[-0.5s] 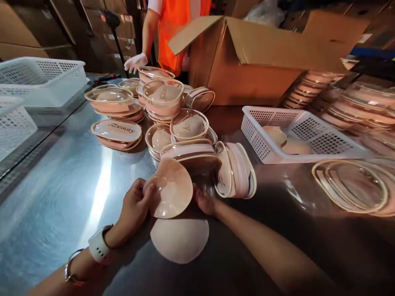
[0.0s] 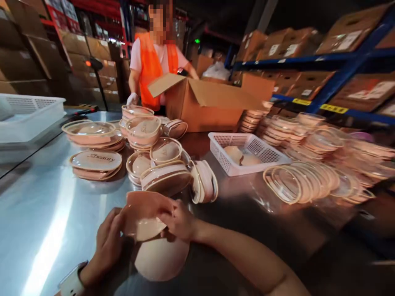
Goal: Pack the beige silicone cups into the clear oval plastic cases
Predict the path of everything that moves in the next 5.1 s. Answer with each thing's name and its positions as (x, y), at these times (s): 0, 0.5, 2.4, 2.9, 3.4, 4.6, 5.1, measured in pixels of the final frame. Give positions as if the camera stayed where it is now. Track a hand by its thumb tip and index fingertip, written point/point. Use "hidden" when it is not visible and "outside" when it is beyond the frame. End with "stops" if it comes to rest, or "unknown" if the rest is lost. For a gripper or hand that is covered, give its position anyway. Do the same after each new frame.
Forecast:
beige silicone cup pair: (156, 234) (244, 123) hidden hidden (245, 155) stops
beige silicone cup pair: hidden hidden hidden hidden (137, 228) (144, 211) (149, 201)
clear oval plastic case: (165, 178) (165, 178) hidden (124, 193) (139, 221) (121, 216) (57, 214)
left hand: (128, 210)/(127, 220) (142, 208)/(145, 213) unknown
right hand: (154, 215)/(152, 220) (262, 140)/(259, 142) unknown

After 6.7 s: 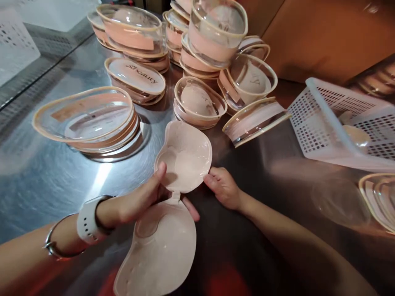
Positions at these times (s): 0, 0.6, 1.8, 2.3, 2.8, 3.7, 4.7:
beige silicone cup pair: (175, 197) (176, 194) (195, 196) (194, 190) (211, 241) (213, 209) (190, 232)
white printed paper insert: hidden hidden outside outside hidden (160, 201) (139, 214)
white perforated plastic basket: (12, 45) (12, 45) (12, 45) outside hidden hidden hidden
left hand: (168, 162)/(194, 221) (169, 159)/(195, 213) outside unknown
right hand: (204, 175)/(202, 188) (197, 176)/(197, 188) (192, 184)/(185, 180) (192, 181)/(185, 178) (207, 212)/(185, 189) (200, 173)/(195, 169) (205, 230)/(194, 241)

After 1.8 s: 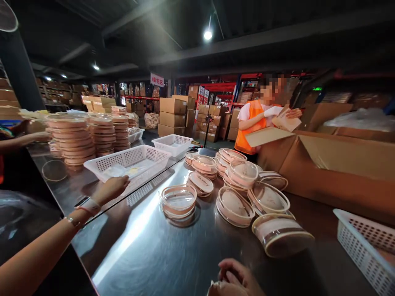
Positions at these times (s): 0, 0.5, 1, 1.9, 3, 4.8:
beige silicone cup pair: (225, 289) (225, 284) outside outside outside (223, 240)
white printed paper insert: (117, 172) (127, 171) (137, 170) (211, 242) (188, 265) hidden
white perforated plastic basket: (128, 167) (133, 175) (140, 186) stops
right hand: (224, 267)/(218, 269) (224, 266)/(218, 268) (233, 274)/(219, 266) (231, 262)/(227, 258) outside (226, 279)/(240, 236)

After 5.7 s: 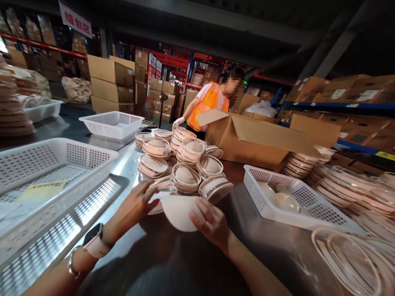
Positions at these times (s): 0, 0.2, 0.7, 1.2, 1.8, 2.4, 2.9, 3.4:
beige silicone cup pair: (184, 212) (174, 222) (172, 224) (163, 228) (175, 205) (176, 204) (181, 200) (178, 200)
clear oval plastic case: (157, 194) (169, 217) (172, 223) (164, 234) (175, 205) (176, 204) (180, 202) (178, 200)
left hand: (157, 197)/(159, 193) (171, 227)/(176, 209) (171, 234)/(173, 212) (159, 236)/(176, 207) (163, 214)/(173, 193) (164, 215)/(164, 181) (169, 214)/(169, 192) (164, 210)/(163, 189)
right hand: (194, 215)/(186, 210) (184, 229)/(176, 222) (184, 222)/(187, 229) (192, 218)/(180, 215) (184, 215)/(188, 200) (190, 212)/(193, 200) (190, 218)/(179, 217) (206, 201)/(203, 214)

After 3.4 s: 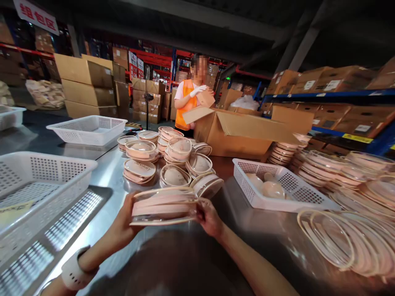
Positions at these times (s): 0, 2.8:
clear oval plastic case: (164, 206) (161, 215)
right hand: (194, 203)/(194, 216) (188, 208)/(195, 218)

